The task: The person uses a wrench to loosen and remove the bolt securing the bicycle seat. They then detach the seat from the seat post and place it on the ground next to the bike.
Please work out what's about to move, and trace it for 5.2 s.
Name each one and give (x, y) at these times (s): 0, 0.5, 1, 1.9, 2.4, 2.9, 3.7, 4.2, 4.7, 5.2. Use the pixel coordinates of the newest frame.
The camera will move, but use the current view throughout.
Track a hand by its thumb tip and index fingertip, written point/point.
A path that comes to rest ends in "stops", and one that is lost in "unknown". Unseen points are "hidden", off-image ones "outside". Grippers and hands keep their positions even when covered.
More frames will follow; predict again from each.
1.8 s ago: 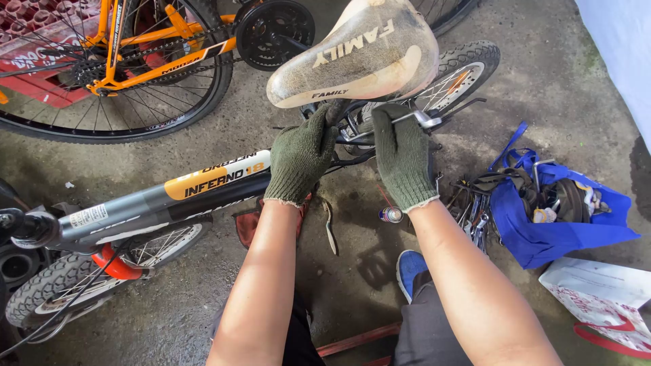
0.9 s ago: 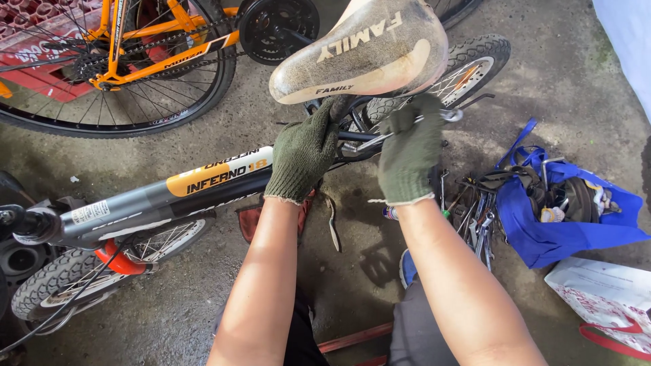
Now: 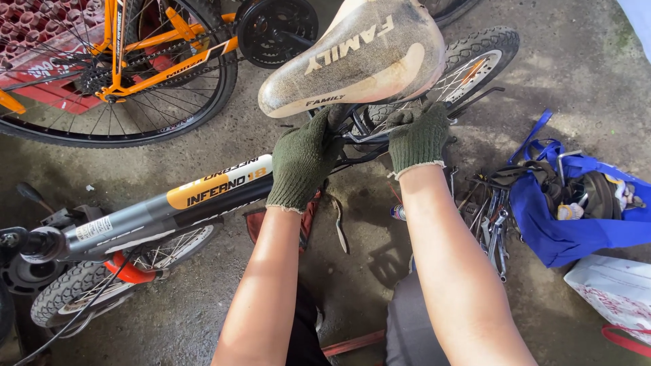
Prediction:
silver offset ring wrench: (403, 126) (401, 125) (406, 121) (407, 113) (418, 123) (396, 132) (391, 116) (398, 104) (407, 107) (393, 128)
left hand: (340, 136)/(338, 113) (343, 137)/(337, 116) (345, 138)/(333, 118) (343, 132)/(345, 111) (342, 141)/(340, 113) (347, 133)/(341, 118) (345, 128)/(329, 98) (344, 133)/(344, 99) (344, 141)/(339, 102) (353, 137)/(343, 116)
right hand: (444, 97)/(432, 104) (437, 97)/(425, 102) (413, 91)/(403, 99) (403, 105)/(398, 103) (396, 106)/(382, 115) (405, 118)/(401, 125) (388, 108)/(376, 108) (379, 105)/(373, 94) (384, 98)/(380, 113) (391, 126)/(379, 123)

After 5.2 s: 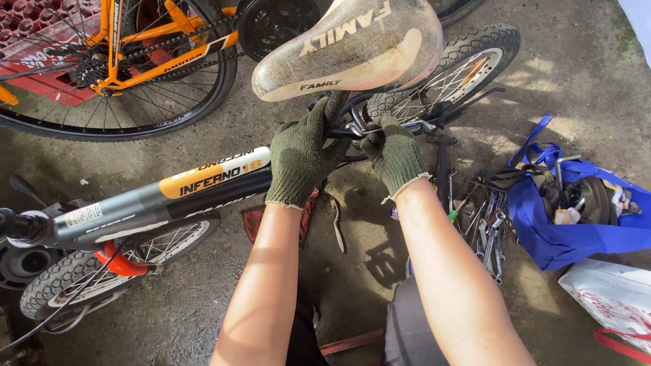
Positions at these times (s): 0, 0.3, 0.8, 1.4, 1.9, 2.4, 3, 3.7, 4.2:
silver offset ring wrench: (392, 126) (386, 128) (381, 137) (392, 126) (396, 116) (393, 102) (394, 113) (393, 131) (392, 123)
left hand: (349, 133)/(340, 112) (345, 129)/(337, 111) (347, 127)/(337, 106) (344, 125)/(336, 107) (338, 126)/(338, 98) (337, 133)/(337, 101) (330, 139)/(328, 102) (333, 141)/(325, 95) (332, 142)/(320, 95)
right hand: (389, 125)/(377, 121) (383, 126)/(378, 125) (366, 128)/(360, 131) (369, 123)/(363, 126) (385, 115)/(364, 115) (368, 108)/(357, 115) (365, 117)/(351, 133) (361, 126)/(356, 130) (382, 117)/(375, 118)

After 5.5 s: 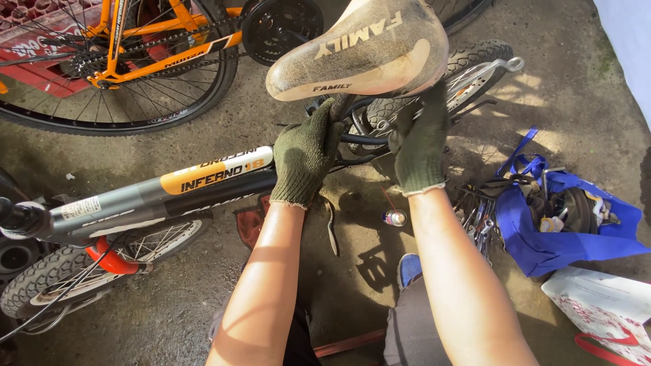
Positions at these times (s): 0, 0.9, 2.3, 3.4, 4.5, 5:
silver offset ring wrench: (448, 85) (464, 67) (455, 77) (446, 87) (442, 94) (441, 95)
worn beige FAMILY bicycle saddle: (362, 50) (353, 58) (353, 74) (347, 84) stops
left hand: (338, 129)/(336, 105) (338, 121)/(333, 111) (342, 126)/(337, 119) stops
right hand: (429, 77)/(410, 89) (436, 68)/(416, 60) (418, 77)/(401, 65) (410, 90)/(396, 75) (411, 90)/(398, 64) (418, 85)/(395, 73)

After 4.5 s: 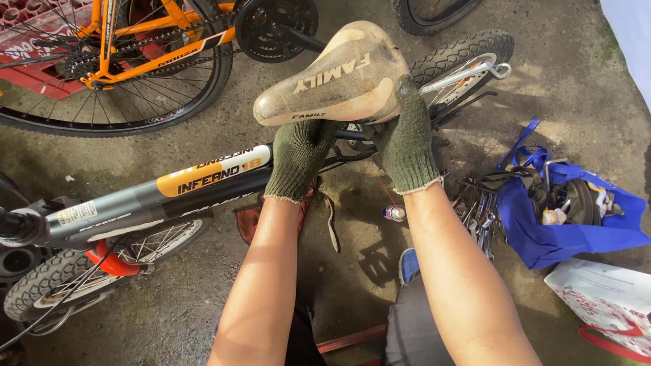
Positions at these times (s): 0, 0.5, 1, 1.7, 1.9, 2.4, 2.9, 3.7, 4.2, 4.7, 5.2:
silver offset ring wrench: (435, 86) (434, 87) (418, 106) (402, 105) (401, 109) (404, 104) (393, 133) (394, 116) (408, 121) (404, 129) (372, 140)
right hand: (402, 83)/(390, 55) (409, 78)/(387, 65) (409, 108)/(386, 110) (373, 108)/(364, 112) (374, 112)/(366, 111) (373, 110)/(364, 110) (378, 121)/(358, 123) (370, 111)/(364, 117) (370, 137)/(371, 124) (360, 140)/(361, 132) (347, 146)/(346, 125)

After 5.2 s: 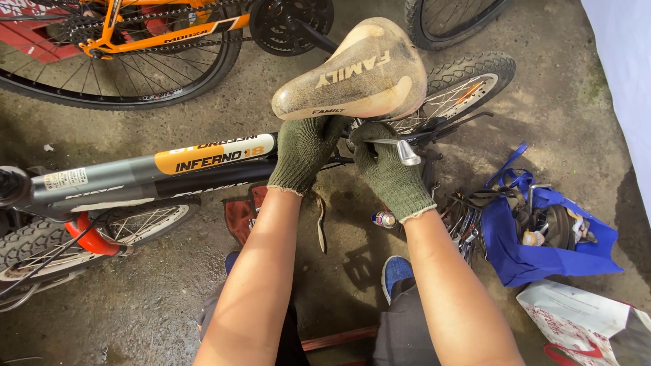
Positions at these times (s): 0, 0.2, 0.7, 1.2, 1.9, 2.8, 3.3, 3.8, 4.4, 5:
silver offset ring wrench: (382, 141) (378, 140) (354, 149) (413, 123) (412, 122) (379, 150) (378, 150) (409, 124) (388, 144) (404, 118)
right hand: (358, 144)/(358, 125) (349, 132)/(353, 134) (350, 157)/(343, 136) (378, 128)/(384, 108) (381, 127)/(384, 111) (361, 146)/(358, 135) (363, 158)/(367, 142) (364, 122)/(372, 114) (355, 133)/(357, 144) (373, 116)/(362, 122)

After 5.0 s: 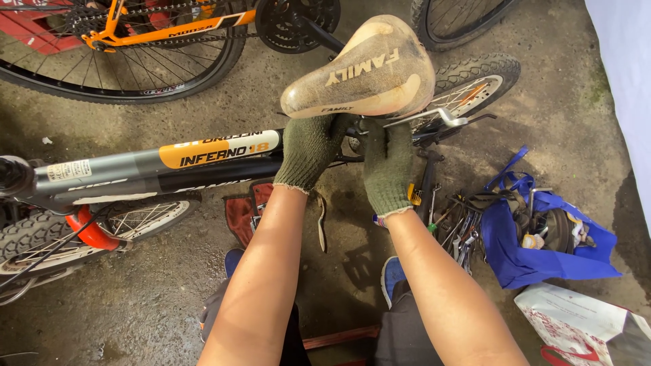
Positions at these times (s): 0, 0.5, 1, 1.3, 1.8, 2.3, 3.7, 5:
silver offset ring wrench: (411, 119) (429, 130) (385, 150) (339, 169) (404, 116) (462, 111) (458, 98) (426, 124)
right hand: (380, 116)/(369, 122) (432, 127)/(404, 122) (365, 145)/(361, 138) (337, 151)/(340, 137) (371, 120)/(366, 123) (457, 100)/(428, 107) (439, 94)/(415, 94) (383, 126)/(382, 117)

